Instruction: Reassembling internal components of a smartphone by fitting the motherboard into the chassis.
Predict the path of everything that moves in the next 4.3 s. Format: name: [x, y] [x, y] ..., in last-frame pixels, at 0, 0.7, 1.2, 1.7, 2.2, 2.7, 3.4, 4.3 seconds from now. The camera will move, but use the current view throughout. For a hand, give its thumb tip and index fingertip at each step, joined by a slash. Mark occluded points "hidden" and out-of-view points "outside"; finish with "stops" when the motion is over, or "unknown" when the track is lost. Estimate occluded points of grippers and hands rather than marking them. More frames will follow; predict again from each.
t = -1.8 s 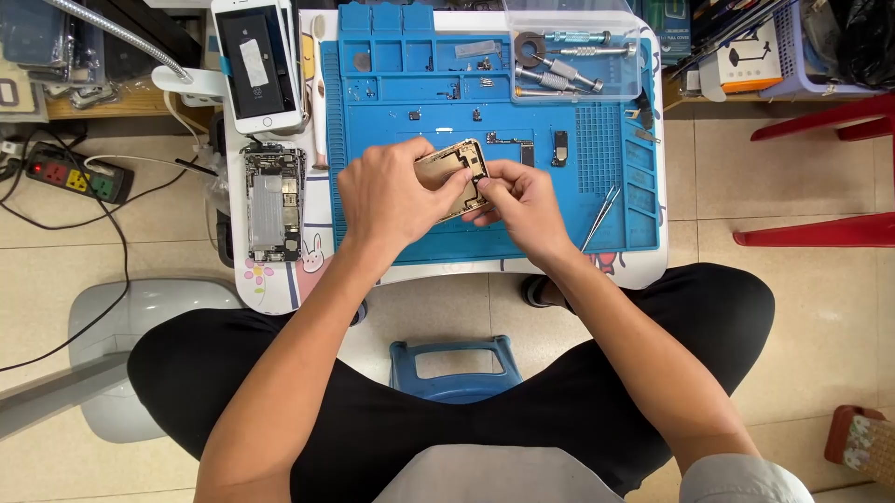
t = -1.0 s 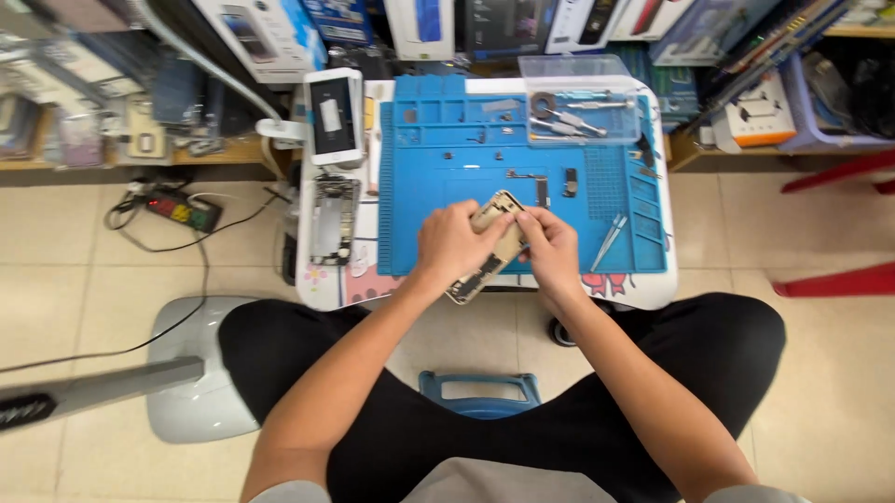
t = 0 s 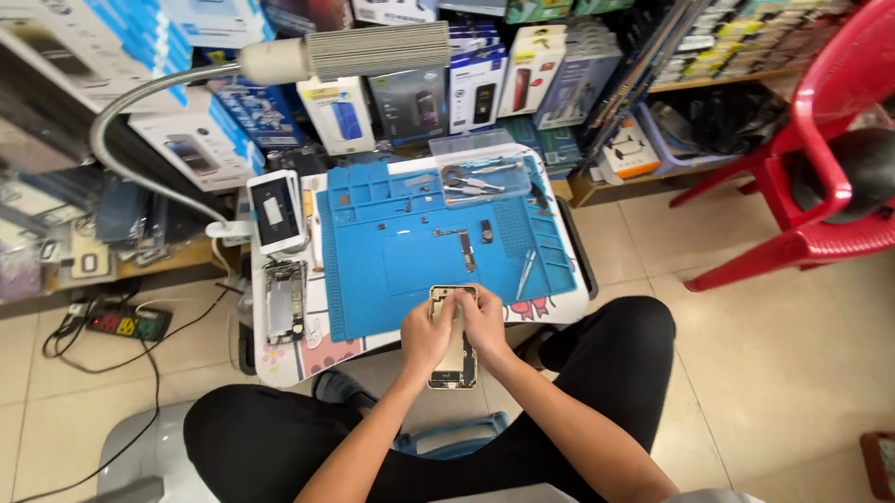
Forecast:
gold phone back housing: [453, 337] [476, 419] [467, 395] [471, 383] [512, 383] [501, 393] [477, 392] [424, 275]
left hand: [450, 297]/[444, 330] [457, 363]/[453, 355] [453, 340]/[457, 338] [464, 326]/[466, 325] [505, 332]/[497, 327] [490, 347]/[491, 330] [464, 338]/[460, 331] [412, 233]/[409, 225]
right hand: [458, 291]/[456, 303] [470, 359]/[473, 376] [464, 338]/[453, 346] [473, 328]/[465, 331] [514, 330]/[508, 337] [513, 339]/[514, 353] [482, 337]/[477, 343] [434, 231]/[418, 235]

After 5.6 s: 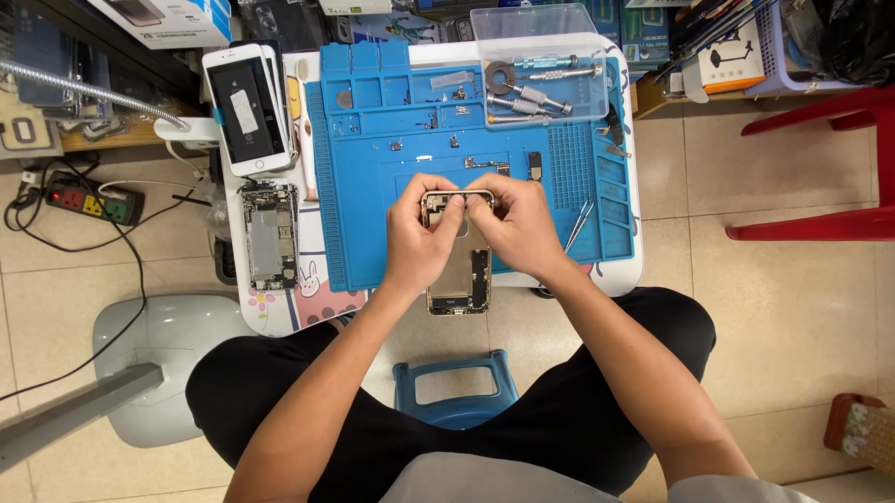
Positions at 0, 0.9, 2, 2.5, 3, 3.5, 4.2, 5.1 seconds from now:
gold phone back housing: [457, 253] [461, 270] [458, 218] [468, 208] [462, 179] [468, 189] [466, 197] [467, 197]
left hand: [455, 202]/[454, 198] [459, 209]/[458, 204] [409, 185]/[406, 189] [409, 194]/[409, 185] [406, 179]/[411, 179] [420, 185]/[420, 185] [422, 189]/[424, 190] [417, 192]/[417, 194]
right hand: [472, 198]/[453, 202] [481, 210]/[463, 217] [478, 206]/[469, 198] [499, 189]/[488, 175] [451, 230]/[439, 229] [440, 227]/[429, 229] [439, 236]/[433, 238] [431, 244]/[429, 239]

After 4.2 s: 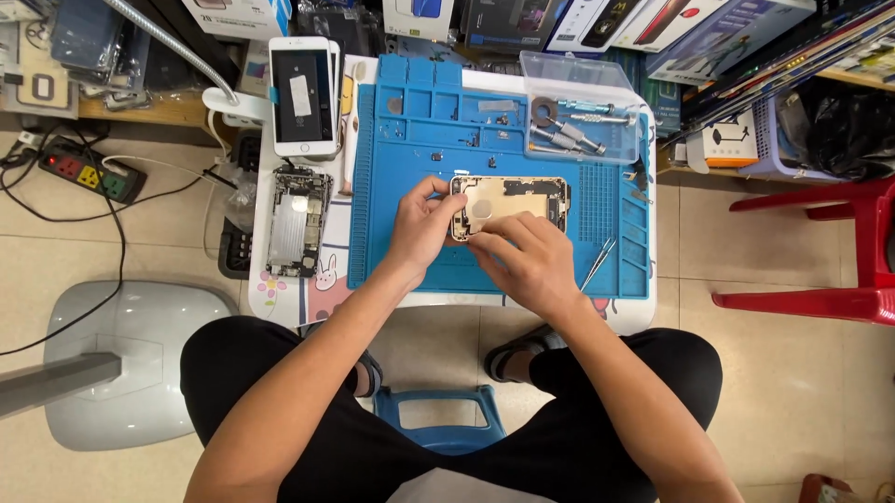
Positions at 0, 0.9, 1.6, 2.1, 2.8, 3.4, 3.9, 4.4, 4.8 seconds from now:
gold phone back housing: [509, 208] [510, 208] [514, 207] [519, 212] [526, 219] [517, 222] stops
right hand: [479, 242]/[474, 241] [470, 248]/[471, 241] [485, 241]/[480, 230] [491, 240]/[490, 242] [487, 247]/[486, 245] [479, 249]/[478, 250] [479, 251]/[477, 259] [474, 243]/[473, 247] [476, 246]/[473, 252]

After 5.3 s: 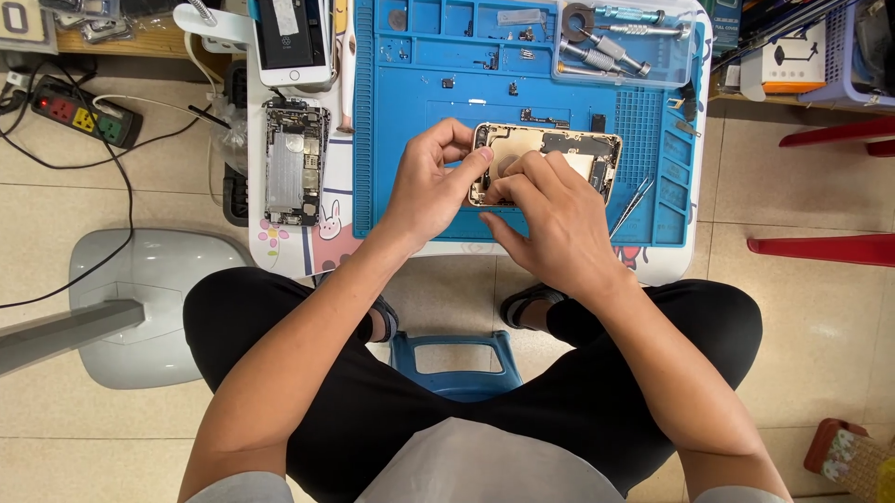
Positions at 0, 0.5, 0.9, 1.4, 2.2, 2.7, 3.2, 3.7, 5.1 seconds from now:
gold phone back housing: [544, 168] [547, 163] [550, 167] [556, 192] [552, 201] [549, 199] [546, 201] [514, 225] [510, 247]
left hand: [486, 151]/[487, 149] [484, 148]/[487, 146] [486, 151]/[488, 149] [500, 176]/[502, 172] [495, 184]/[500, 168] [500, 196]/[503, 165] [487, 187]/[497, 165] [478, 175]/[496, 165] [497, 203]/[520, 197]
right hand: [491, 208]/[495, 202] [495, 201]/[498, 199] [503, 199]/[503, 202] [514, 222]/[515, 227] [505, 213]/[508, 180] [497, 219]/[497, 173] [494, 217]/[494, 170] [508, 194]/[490, 185] [515, 194]/[521, 175]

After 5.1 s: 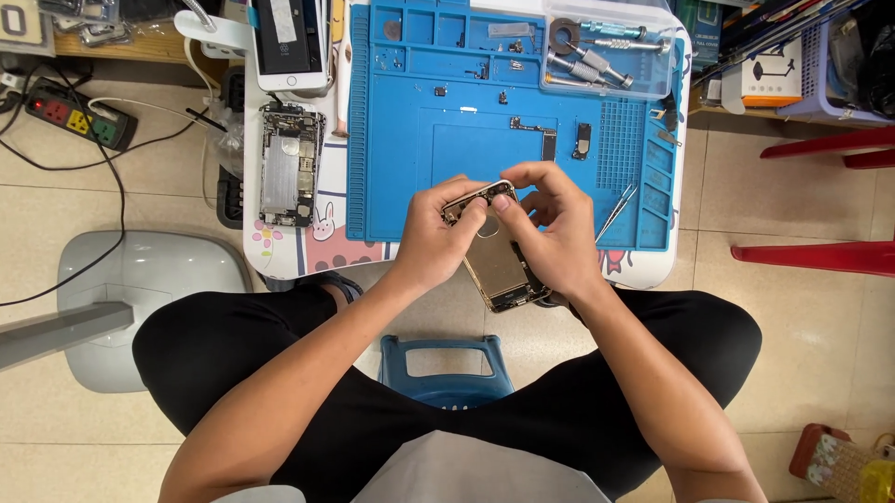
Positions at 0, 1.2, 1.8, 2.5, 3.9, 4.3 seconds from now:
gold phone back housing: [498, 247] [514, 251] [527, 254] [510, 243] [484, 182] [470, 156]
left hand: [485, 205]/[507, 199] [493, 196]/[513, 194] [513, 204]/[522, 203] [495, 198]/[510, 195] [431, 156]/[436, 151] [419, 173]/[423, 136]
right hand: [502, 196]/[509, 179] [503, 201]/[503, 175] [525, 212]/[526, 190] [498, 197]/[496, 171] [513, 176]/[505, 153] [510, 141]/[500, 130]

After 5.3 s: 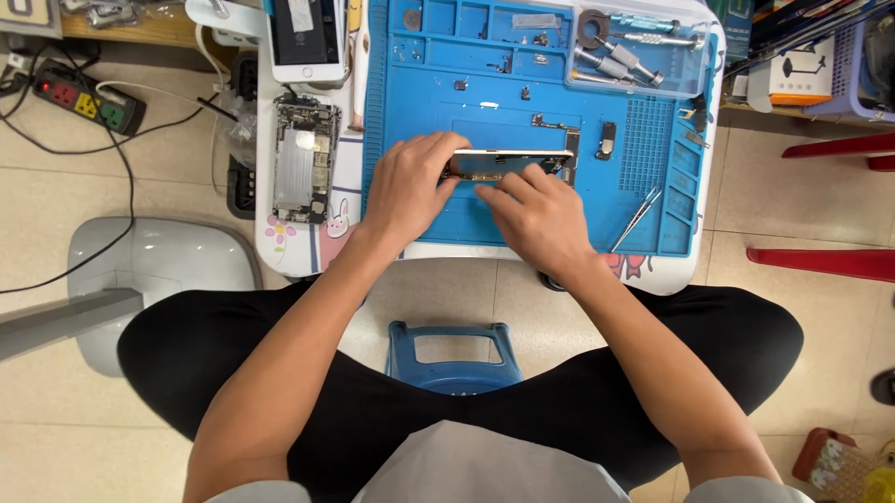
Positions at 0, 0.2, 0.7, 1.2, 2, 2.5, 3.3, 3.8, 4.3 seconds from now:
left hand: [451, 180]/[467, 149] [448, 177]/[464, 147] [436, 185]/[466, 130] [438, 181]/[466, 134] [446, 178]/[456, 147] [451, 177]/[453, 158] [455, 166]/[456, 174] stops
right hand: [496, 196]/[483, 195] [494, 194]/[475, 186] [483, 182]/[473, 179] [483, 175]/[477, 181] [485, 187]/[469, 184] [493, 188]/[482, 182] stops

